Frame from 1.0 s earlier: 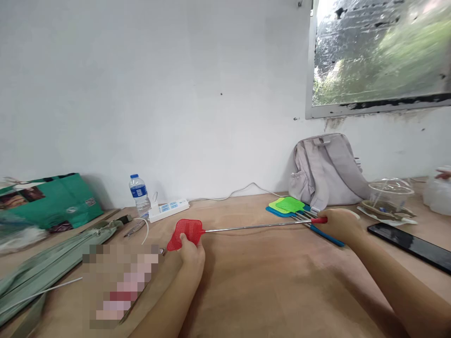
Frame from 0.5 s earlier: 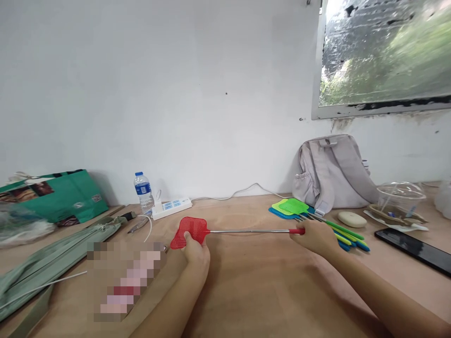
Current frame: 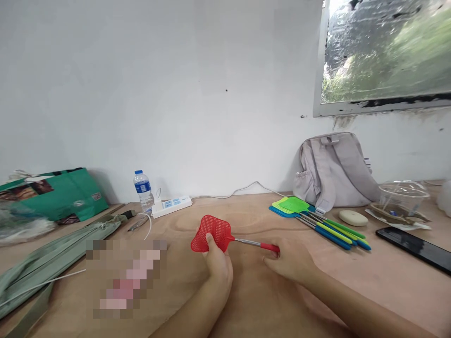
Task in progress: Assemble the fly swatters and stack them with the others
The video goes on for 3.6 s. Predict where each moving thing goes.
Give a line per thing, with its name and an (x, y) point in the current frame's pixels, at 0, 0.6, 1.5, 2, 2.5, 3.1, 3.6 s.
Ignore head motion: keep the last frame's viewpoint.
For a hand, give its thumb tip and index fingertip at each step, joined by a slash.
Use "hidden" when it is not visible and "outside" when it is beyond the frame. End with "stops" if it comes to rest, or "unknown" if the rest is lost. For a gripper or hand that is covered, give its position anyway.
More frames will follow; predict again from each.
red telescopic fly swatter: (233, 239) (236, 232) (312, 211) (307, 216) (309, 219) stops
left hand: (206, 234)/(202, 229) (208, 223)/(211, 217) (183, 237)/(178, 236) (182, 237)/(178, 238) (239, 254)/(234, 257) (228, 253)/(226, 259) (229, 254)/(227, 261)
right hand: (272, 256)/(277, 258) (269, 254)/(261, 245) (340, 228)/(330, 222) (325, 233)/(322, 225) (254, 268)/(252, 270) (263, 250)/(267, 257) (264, 254)/(269, 260)

